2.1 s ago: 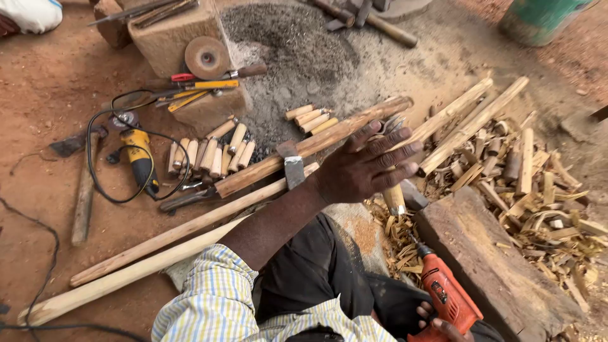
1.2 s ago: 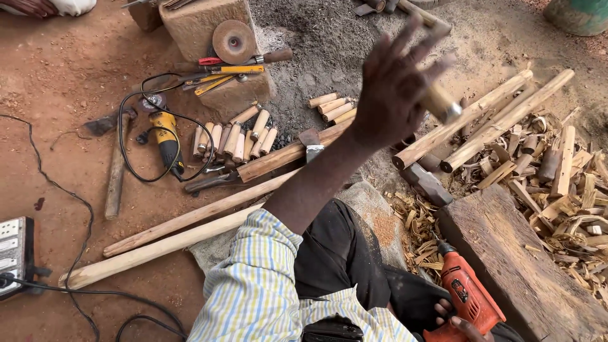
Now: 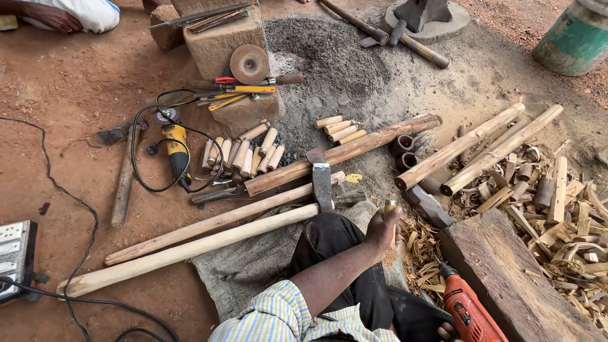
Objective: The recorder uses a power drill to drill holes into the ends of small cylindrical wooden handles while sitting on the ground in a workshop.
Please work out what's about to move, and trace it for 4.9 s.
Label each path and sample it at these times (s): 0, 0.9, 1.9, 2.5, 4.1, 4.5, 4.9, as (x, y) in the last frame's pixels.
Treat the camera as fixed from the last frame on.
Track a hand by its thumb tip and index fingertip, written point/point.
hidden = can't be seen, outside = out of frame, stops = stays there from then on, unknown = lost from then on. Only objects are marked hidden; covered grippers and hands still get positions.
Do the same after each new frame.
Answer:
orange power drill: (469, 310) hidden (471, 331) (462, 323) hidden (462, 341) outside
yellowish wooden handle with silver ferrule: (389, 215) (388, 127) (385, 203) (386, 206) (403, 206) (397, 223) (396, 223)
left hand: (399, 207)/(397, 217) (411, 135)/(398, 114) (374, 187)/(387, 191) (373, 189)/(387, 194) (390, 186)/(401, 193) (387, 201)/(397, 208) (394, 203)/(397, 210)

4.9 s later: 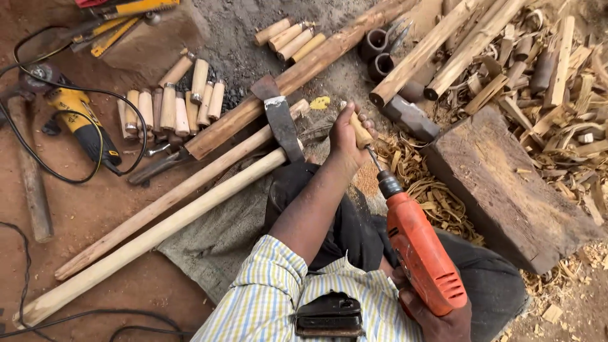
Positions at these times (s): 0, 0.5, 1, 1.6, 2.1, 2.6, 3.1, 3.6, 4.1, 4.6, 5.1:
orange power drill: (421, 249) (415, 256) (408, 258) (405, 261) (404, 259) (401, 256) (415, 257) (410, 256) (412, 252) (417, 253) (408, 251)
yellowish wooden handle with silver ferrule: (356, 125) (361, 123) (363, 124) (368, 128) (367, 125) (370, 128) (369, 129) (373, 129) (374, 134) stops
left hand: (352, 99)/(357, 108) (359, 99)/(361, 108) (365, 103)/(366, 113) (369, 106)/(370, 113) (373, 106)/(372, 114) (376, 111)/(376, 117) (379, 109)/(376, 115) (383, 114)/(378, 117) (381, 118)/(380, 120) (385, 115)/(380, 118) (387, 121)/(382, 124)
right hand: (410, 291)/(425, 257) (403, 298)/(431, 262) (398, 298)/(431, 260) (399, 303)/(430, 261) (399, 301)/(431, 259) (399, 297)/(428, 256) (403, 299)/(436, 259) (402, 298)/(431, 256) (406, 296)/(436, 252) (403, 297)/(425, 262) (399, 290)/(427, 251)

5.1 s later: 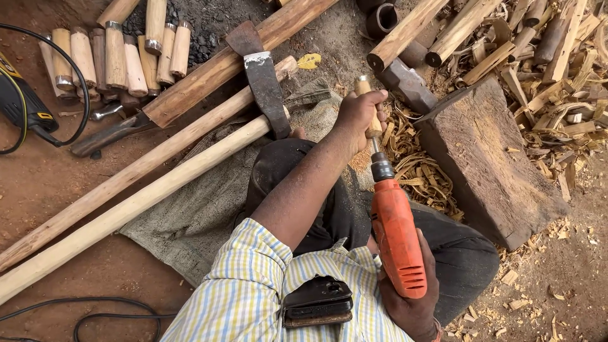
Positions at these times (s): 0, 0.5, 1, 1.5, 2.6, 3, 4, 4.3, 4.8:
orange power drill: (397, 234) (412, 231) (400, 236) (403, 231) (410, 224) (406, 221) (404, 213) (408, 209) (415, 219)
yellowish wooden handle with silver ferrule: (369, 107) (364, 105) (365, 109) (367, 109) (359, 100) (360, 101) (356, 97) stops
left hand: (386, 93)/(378, 96) (376, 81)/(370, 87) (379, 90)/(372, 91) (378, 88)/(373, 90) (369, 78)/(361, 79) (371, 78)/(363, 79) (367, 74)/(359, 77) (365, 73)/(359, 75) (354, 61)/(353, 75)
right hand: (385, 272)/(417, 234) (391, 274)/(397, 255) (384, 276)/(418, 242) (386, 270)/(407, 240) (393, 268)/(399, 245) (391, 260)/(399, 242) (389, 255)/(400, 230) (393, 252)/(401, 225) (395, 263)/(400, 241)

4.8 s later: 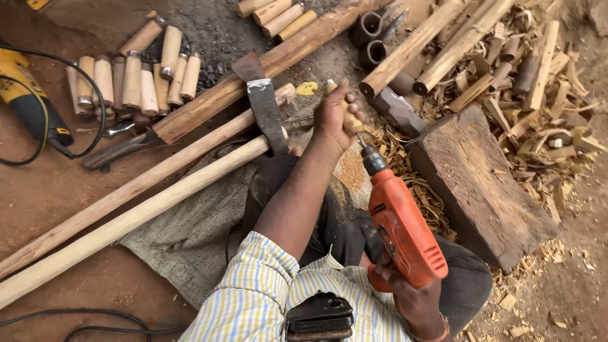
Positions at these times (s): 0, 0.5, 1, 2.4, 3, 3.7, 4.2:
orange power drill: (405, 226) (387, 214) (399, 208) (397, 206) (406, 224) (399, 205) (437, 248)
yellowish wooden handle with silver ferrule: (344, 108) (346, 107) (340, 106) (344, 107) (347, 108) (341, 110) (343, 95)
left hand: (345, 77)/(344, 90) (357, 87)/(350, 92) (347, 83)/(343, 88) (352, 85)/(347, 89) (352, 84)/(349, 89) (348, 87)/(344, 89) (361, 92)/(355, 93)
right hand: (386, 270)/(391, 247) (373, 255)/(391, 225) (381, 253)/(388, 221) (380, 252)/(387, 225) (389, 267)/(396, 239) (386, 249)/(388, 218) (434, 284)/(426, 250)

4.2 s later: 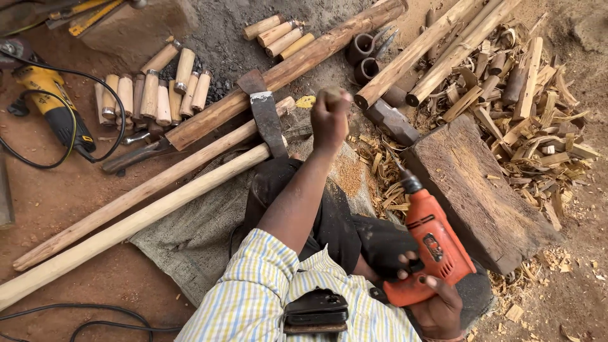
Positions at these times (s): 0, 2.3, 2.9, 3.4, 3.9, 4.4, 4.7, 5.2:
orange power drill: (433, 241) (451, 258) (456, 238) (440, 235) (426, 233) (462, 261) (458, 277) (430, 263)
yellowish wooden handle with silver ferrule: (333, 101) (254, 68) stops
pale wooden handle with dark ferrule: (201, 91) (208, 91) (173, 18) (208, 69) (225, 53) (295, 126) (346, 124) (351, 127)
left hand: (349, 97)/(344, 99) (206, 99)/(194, 85) (168, 7)/outside (213, 60)/(212, 51) (226, 29)/(223, 19) (288, 100)/(297, 104) (331, 99)/(344, 106) (337, 107)/(350, 107)
right hand: (431, 276)/(424, 245) (444, 280)/(443, 263) (444, 261)/(442, 240) unknown

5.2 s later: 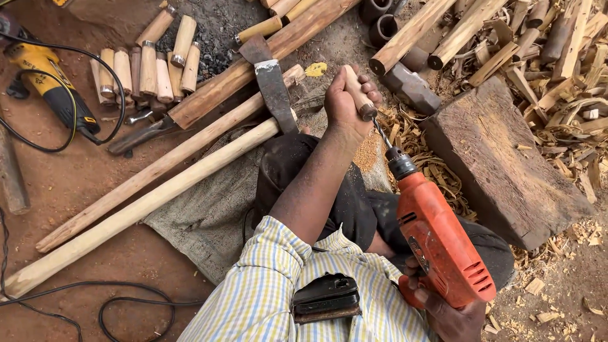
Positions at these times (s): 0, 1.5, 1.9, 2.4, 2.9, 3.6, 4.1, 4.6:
orange power drill: (438, 237) (408, 231) (404, 231) (404, 231) (405, 230) (405, 231) (404, 230) (420, 226)
left hand: (341, 70)/(356, 69) (355, 62)/(358, 66) (358, 68)/(361, 72) (359, 70)/(362, 75) (359, 72)/(365, 79) (360, 76)/(363, 81) stops
right hand: (425, 289)/(439, 250) (398, 273)/(422, 237) (397, 274)/(425, 232) (397, 274)/(426, 232) (396, 274)/(425, 231) (397, 275)/(426, 230) (396, 274)/(425, 230) (404, 270)/(410, 249)

